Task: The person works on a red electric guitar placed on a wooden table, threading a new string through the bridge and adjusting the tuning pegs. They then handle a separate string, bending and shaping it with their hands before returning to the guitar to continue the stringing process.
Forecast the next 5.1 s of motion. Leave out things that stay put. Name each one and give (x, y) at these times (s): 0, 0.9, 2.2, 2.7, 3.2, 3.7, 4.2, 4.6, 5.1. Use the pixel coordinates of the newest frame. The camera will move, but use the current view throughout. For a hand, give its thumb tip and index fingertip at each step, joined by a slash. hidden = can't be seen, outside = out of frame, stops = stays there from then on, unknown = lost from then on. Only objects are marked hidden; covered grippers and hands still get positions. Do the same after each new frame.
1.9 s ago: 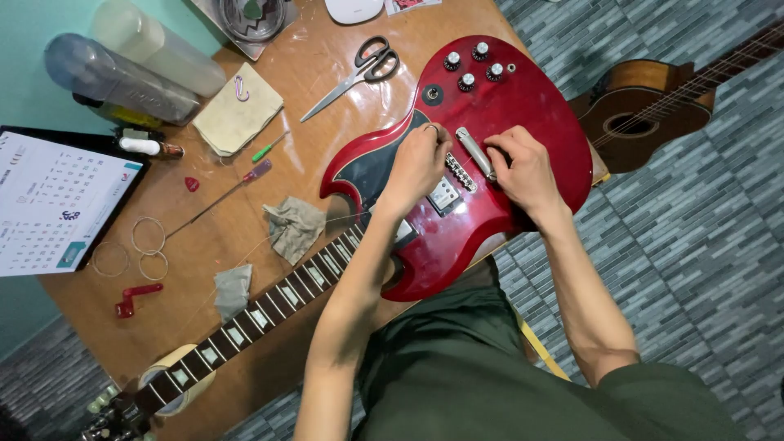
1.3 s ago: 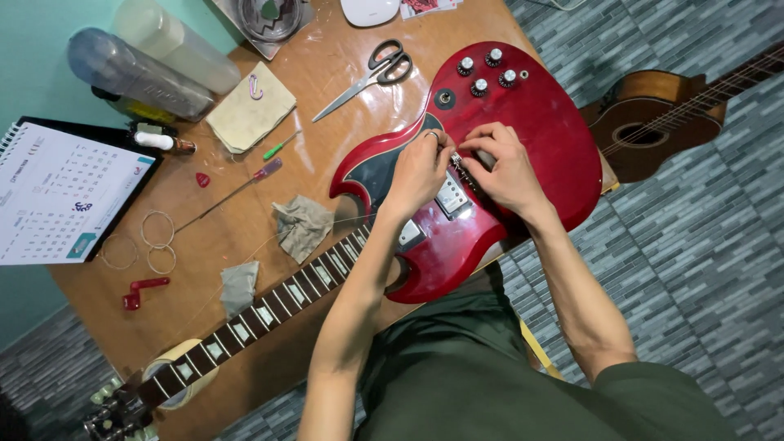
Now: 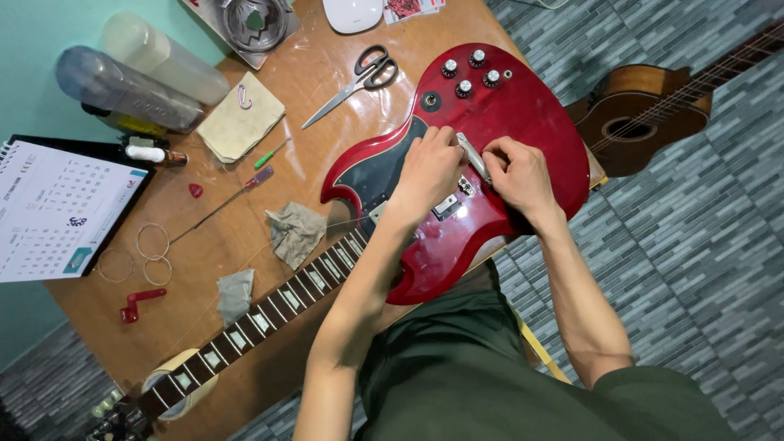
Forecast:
thin metal guitar string: (474, 151) (461, 147) (487, 146) (488, 150) (483, 153) (475, 154) (459, 143) (449, 147) (456, 151)
left hand: (460, 169)/(461, 164) (439, 152)/(446, 147) (459, 164)/(453, 162) (470, 182)/(457, 168) (454, 171)/(450, 173) (444, 169)/(438, 174) (448, 150)/(448, 155) (441, 136)/(440, 139) (452, 159)/(455, 140)
right hand: (485, 154)/(483, 153) (487, 153)/(482, 149) (520, 144)/(511, 143) (519, 149)/(510, 148) (510, 150)/(503, 147) (510, 144)/(505, 141) (466, 157)/(466, 143) (454, 158)/(453, 155) (457, 154)/(458, 152)

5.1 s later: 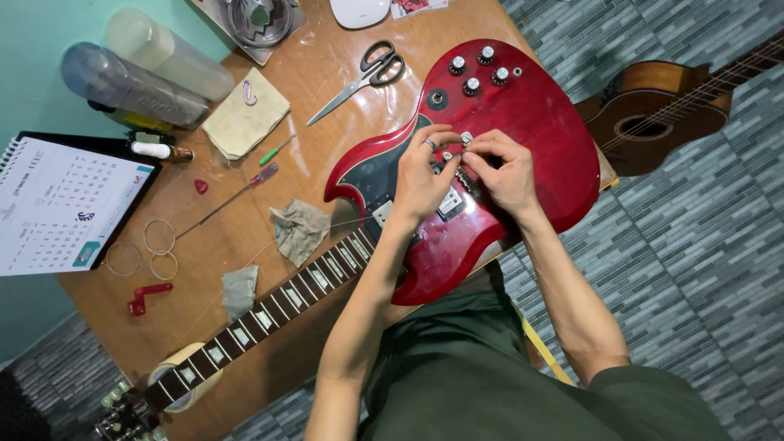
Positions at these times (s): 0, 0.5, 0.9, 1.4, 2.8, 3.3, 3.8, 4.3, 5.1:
thin metal guitar string: (462, 151) (473, 144) (477, 139) (476, 141) (472, 163) (473, 160) (464, 164) (457, 166) (444, 175)
left hand: (457, 159)/(461, 140) (470, 146)/(470, 138) (476, 141)/(483, 123) (470, 138)/(478, 130) (468, 169)/(466, 151) (471, 167)/(472, 153) (457, 162)/(460, 159) (446, 168)/(451, 165) (441, 189)/(444, 171)
right hand: (463, 155)/(464, 152) (472, 152)/(470, 151) (477, 142)/(474, 144) (480, 138)/(475, 141) (472, 159)/(477, 159) (478, 158)/(478, 160) (467, 166)/(470, 165) (461, 165)/(463, 168) (445, 176)/(446, 177)

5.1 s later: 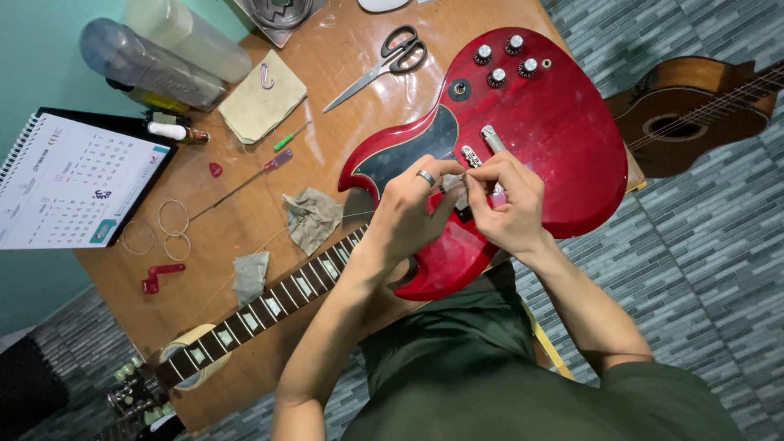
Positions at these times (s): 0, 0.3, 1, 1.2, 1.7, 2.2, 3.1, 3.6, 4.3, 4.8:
thin metal guitar string: (466, 173) (466, 177) (459, 191) (458, 192) (459, 197) (458, 196) (460, 207) (464, 207) (467, 222) (461, 212)
left hand: (461, 187)/(466, 169) (458, 177)/(464, 174) (450, 189)/(462, 184) (453, 194)/(461, 186) (435, 198)/(451, 198) (436, 197)/(450, 198) (448, 201)/(456, 201) (458, 211)/(464, 204) (466, 225)/(468, 216) (459, 209)/(462, 201)
right hand: (466, 173)/(467, 175) (466, 179)/(469, 179) (463, 194)/(464, 193) (461, 196)/(462, 193) (462, 199)/(467, 203) (459, 199)/(468, 204) (465, 205)/(468, 206) (475, 203)/(474, 202) (469, 224)/(471, 215) (470, 211)/(465, 205)

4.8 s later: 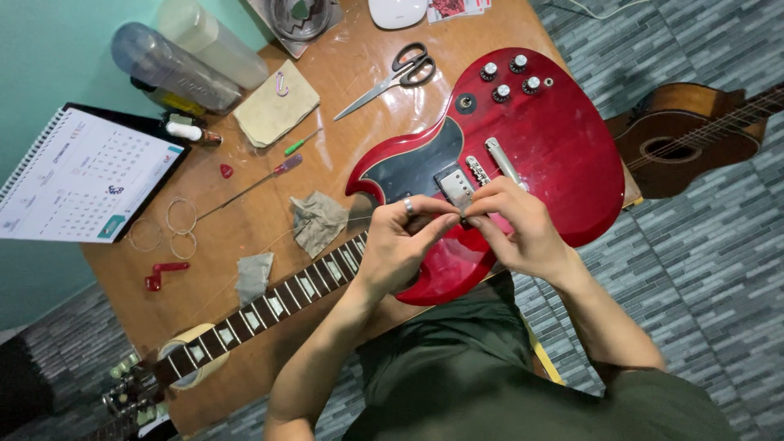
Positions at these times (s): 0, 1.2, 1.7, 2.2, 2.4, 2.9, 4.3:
thin metal guitar string: (463, 217) (456, 200) (516, 178) (577, 185) (565, 176) (499, 158) (421, 369)
left hand: (461, 213)/(464, 205) (400, 266)/(400, 264) (438, 209)/(438, 210) (482, 165)/(479, 170) (487, 162)/(479, 169) (481, 166)/(485, 166) (377, 386)/(385, 378)
right hand: (471, 217)/(467, 211) (514, 154)/(512, 152) (601, 156)/(596, 155) (681, 222)/(671, 218) (661, 216)/(671, 210) (514, 158)/(510, 155) (464, 348)/(452, 350)

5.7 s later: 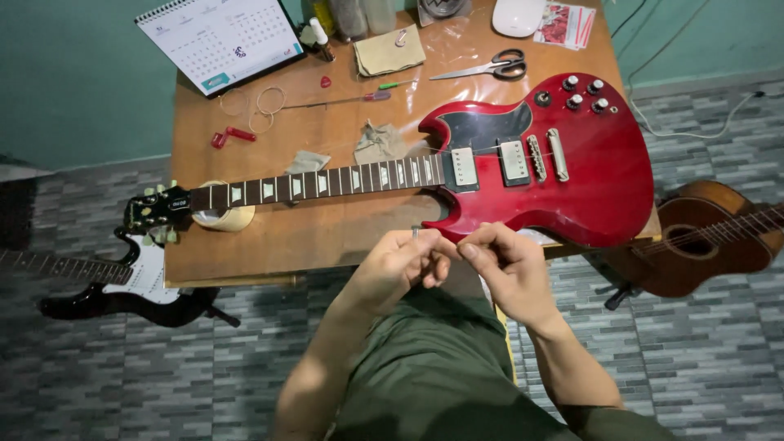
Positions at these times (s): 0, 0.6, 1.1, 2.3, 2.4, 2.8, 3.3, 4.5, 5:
thin metal guitar string: (457, 247) (449, 256) (392, 269) (492, 273) (498, 273) (474, 284) (424, 316) (401, 290) (391, 282)
left hand: (435, 231)/(459, 252) (445, 275)/(450, 267) (381, 272)/(382, 269) (485, 287)/(488, 273) (484, 311)/(499, 300) (411, 372)/(433, 336) (425, 326)/(423, 321) (383, 299)/(392, 286) (376, 278)/(371, 278)
right hand: (466, 245)/(461, 247) (459, 262)/(441, 232) (398, 275)/(396, 273) (496, 265)/(493, 263) (502, 265)/(499, 267) (485, 289)/(481, 287) (443, 309)/(439, 306) (416, 290)/(416, 289) (410, 279)/(404, 279)

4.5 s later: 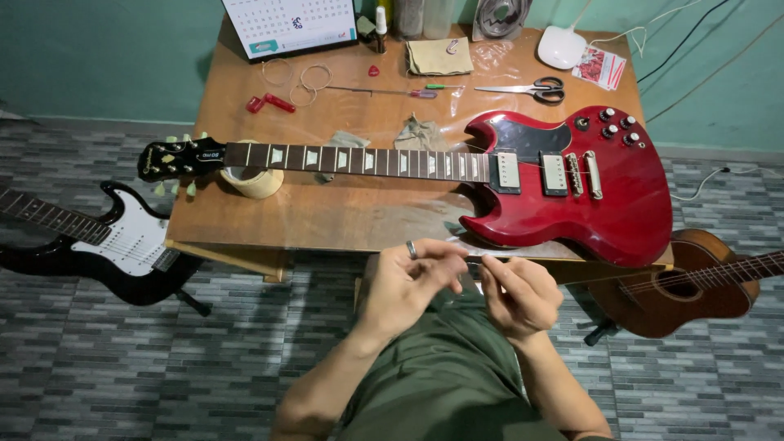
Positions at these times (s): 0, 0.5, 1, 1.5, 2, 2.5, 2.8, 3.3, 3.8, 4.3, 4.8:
thin metal guitar string: (474, 258) (464, 248) (462, 251) (469, 253) (475, 244) (471, 261) (471, 268) (465, 260) (464, 267) (463, 261) (456, 256)
left hand: (462, 261)/(468, 252) (456, 239)/(455, 237) (458, 242)/(456, 241) (451, 254)/(467, 249) (454, 248)/(467, 246) (458, 250)/(476, 277) (468, 274)/(469, 262) (466, 261)/(464, 269) (461, 274)/(461, 271) (457, 276)/(461, 269) (451, 267)/(458, 263)
right hand: (483, 263)/(485, 261) (476, 252)/(469, 251) (473, 256)/(463, 254) (474, 257)/(474, 253) (486, 239)/(484, 240) (471, 268)/(476, 264) (472, 269)/(474, 265) (466, 263)/(469, 262) (466, 268)/(468, 269) (467, 263)/(464, 264) (461, 267)/(458, 261)

